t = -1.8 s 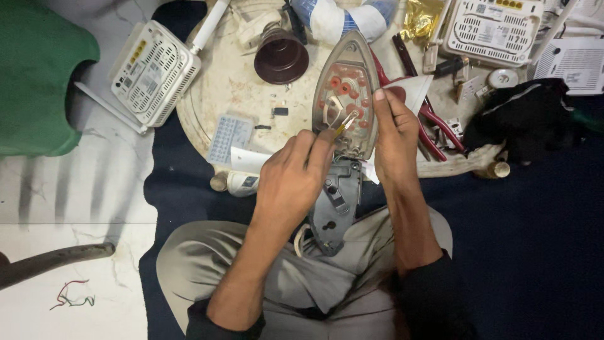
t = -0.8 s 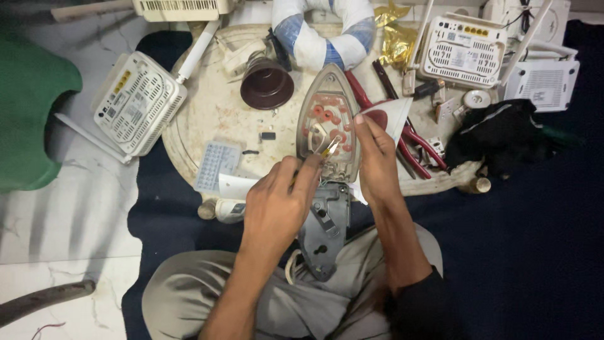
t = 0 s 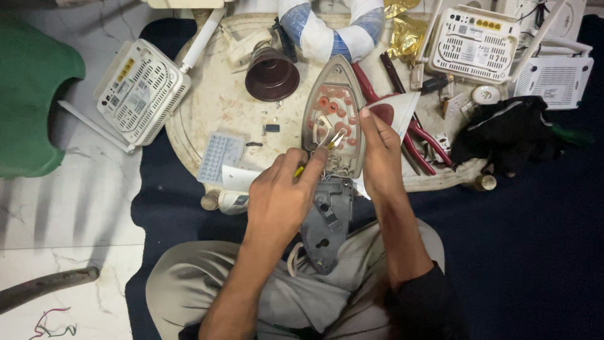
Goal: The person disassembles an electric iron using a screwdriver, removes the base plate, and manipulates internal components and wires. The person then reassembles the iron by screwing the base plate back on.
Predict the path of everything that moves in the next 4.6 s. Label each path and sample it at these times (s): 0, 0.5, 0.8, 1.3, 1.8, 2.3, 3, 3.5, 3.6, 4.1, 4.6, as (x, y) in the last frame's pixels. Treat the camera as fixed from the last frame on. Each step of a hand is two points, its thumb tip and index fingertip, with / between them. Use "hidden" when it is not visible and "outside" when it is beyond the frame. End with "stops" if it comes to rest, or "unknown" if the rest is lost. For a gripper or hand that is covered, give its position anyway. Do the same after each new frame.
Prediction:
left hand: (311, 176)/(323, 149) (306, 180)/(320, 148) (313, 175)/(317, 149) (317, 161)/(309, 158) (321, 169)/(312, 167) (321, 165)/(314, 156) (325, 160)/(313, 154) (325, 168)/(318, 157) (321, 165)/(316, 162) (314, 161)/(315, 170) (329, 168)/(315, 161)
right hand: (367, 113)/(345, 112) (366, 115)/(345, 114) (360, 118)/(342, 114) (352, 119)/(337, 115) (363, 119)/(347, 113) (363, 119)/(346, 114) (367, 119)/(347, 115) (366, 120)/(346, 120) (366, 122)/(348, 117) (358, 127)/(344, 119) (368, 117)/(348, 115)

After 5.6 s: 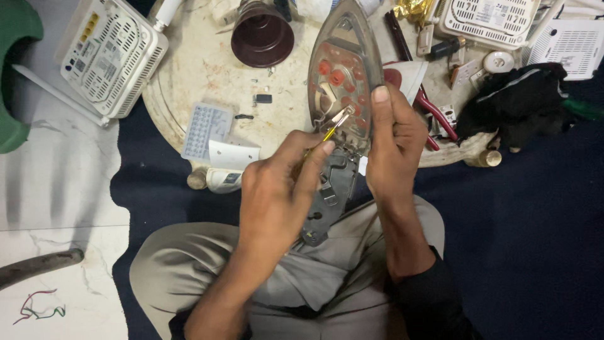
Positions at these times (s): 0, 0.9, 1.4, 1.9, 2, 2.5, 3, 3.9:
metal iron base plate with red seals: (344, 78) (344, 80) (340, 85) (340, 86) (338, 87) (353, 86) stops
yellow screwdriver: (327, 136) (330, 134) (327, 137) (332, 136) (334, 136) (317, 143) (318, 140) (301, 141)
left hand: (327, 151)/(323, 145) (329, 154)/(322, 141) (325, 150)/(320, 149) (325, 142)/(325, 154) (327, 143)/(332, 154) (325, 149)/(320, 141) (327, 144)/(321, 127) (312, 137)/(306, 127)
right hand: (383, 92)/(356, 107) (383, 95)/(354, 102) (377, 98)/(352, 98) (384, 91)/(354, 89) (384, 91)/(357, 87) (401, 80)/(374, 77) (398, 79)/(372, 80) (402, 78)/(377, 70)

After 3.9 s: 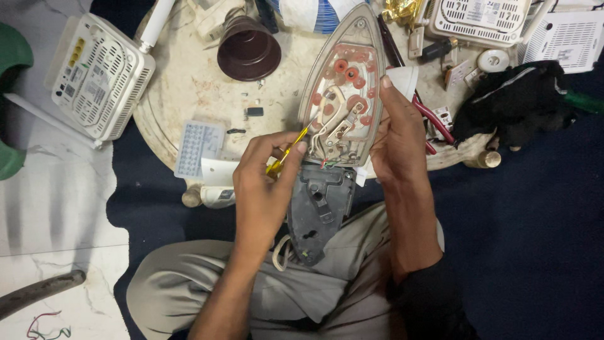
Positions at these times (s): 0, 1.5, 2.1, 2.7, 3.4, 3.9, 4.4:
metal iron base plate with red seals: (343, 91) (333, 87) (331, 89) stops
yellow screwdriver: (290, 150) (303, 127) (300, 128) (297, 132) (300, 128) (298, 134) (302, 129)
left hand: (300, 146)/(294, 136) (303, 143)/(296, 123) (301, 142)/(294, 130) (293, 141)/(289, 141) (299, 143)/(294, 137) (299, 144)/(296, 138) (298, 136)/(301, 145)
right hand: (388, 83)/(364, 74) (376, 89)/(351, 85) (374, 96)/(351, 89) (363, 99)/(343, 93) (371, 97)/(346, 93) (366, 99)/(344, 97) (372, 98)/(347, 93)

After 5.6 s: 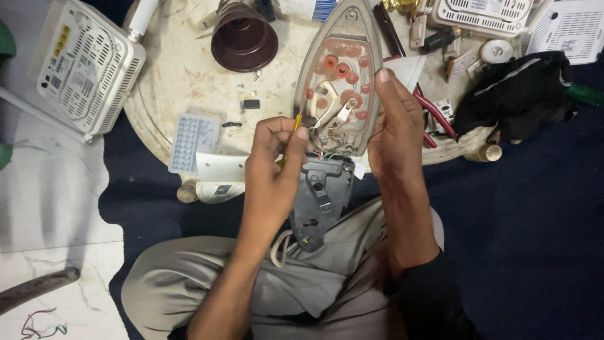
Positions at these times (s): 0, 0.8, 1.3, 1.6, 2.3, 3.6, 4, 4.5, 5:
yellow screwdriver: (295, 127) (301, 132) (299, 129) (306, 153) (324, 160) (317, 163) (324, 167) (331, 158) (327, 155)
gray plastic iron cover: (320, 199) (320, 199) (320, 199) (320, 199) (320, 199) (329, 194) (326, 190) (318, 180) (304, 181)
left hand: (305, 133)/(299, 128) (313, 133)/(307, 124) (317, 134)/(309, 120) (312, 162)/(321, 141) (321, 178)/(330, 146) (325, 171)/(329, 155) (331, 175)/(332, 156) (329, 176)/(329, 149) (331, 168)/(320, 149)
right hand: (387, 75)/(362, 67) (373, 79)/(347, 74) (369, 73)/(349, 59) (382, 70)/(359, 60) (380, 69)/(357, 57) (399, 81)/(375, 62) (400, 70)/(373, 50) (393, 69)/(363, 60) (389, 69)/(362, 64)

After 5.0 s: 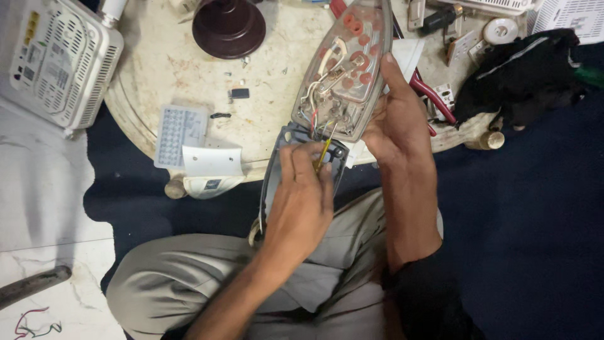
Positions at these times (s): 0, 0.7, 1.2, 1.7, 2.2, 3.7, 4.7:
metal iron base plate with red seals: (343, 66) (343, 70) (336, 62) (336, 62) (336, 59) (328, 60) (329, 59)
yellow screwdriver: (324, 152) (327, 155) (327, 161) (312, 147) (313, 147) (301, 139) (294, 150)
gray plastic iron cover: (300, 179) (299, 182) (304, 182) (315, 179) (318, 178) (313, 182) (313, 182)
left hand: (328, 166)/(317, 146) (331, 172)/(318, 153) (332, 184)/(318, 161) (314, 164)/(305, 149) (310, 162)/(308, 145) (304, 170)/(294, 136) (292, 172)/(301, 133)
right hand: (389, 59)/(361, 54) (388, 62)/(360, 57) (385, 58)/(355, 47) (388, 59)/(360, 43) (387, 56)/(359, 32) (369, 68)/(350, 38) (367, 71)/(353, 39)

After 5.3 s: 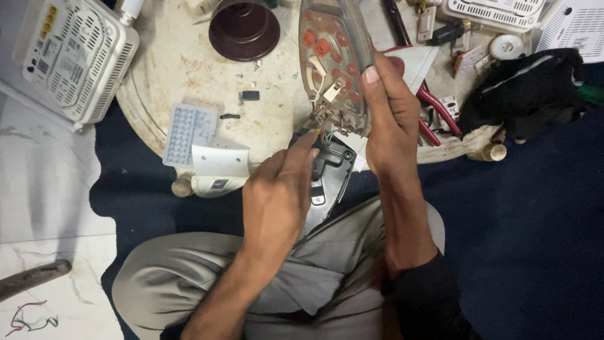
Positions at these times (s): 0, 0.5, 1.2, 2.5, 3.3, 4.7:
metal iron base plate with red seals: (337, 62) (335, 64) (340, 61) (336, 65) (323, 72) (350, 71)
yellow screwdriver: (311, 139) (308, 139) (314, 136) (304, 150) (311, 130) (320, 132)
left hand: (311, 152)/(310, 131) (306, 147)/(306, 135) (313, 154)/(307, 134) (312, 152)/(306, 141) (307, 140)/(302, 145) (319, 145)/(313, 144)
right hand: (371, 78)/(359, 45) (373, 72)/(356, 51) (379, 76)/(357, 56) (381, 80)/(357, 59) (352, 77)/(335, 69) (393, 73)/(361, 81)

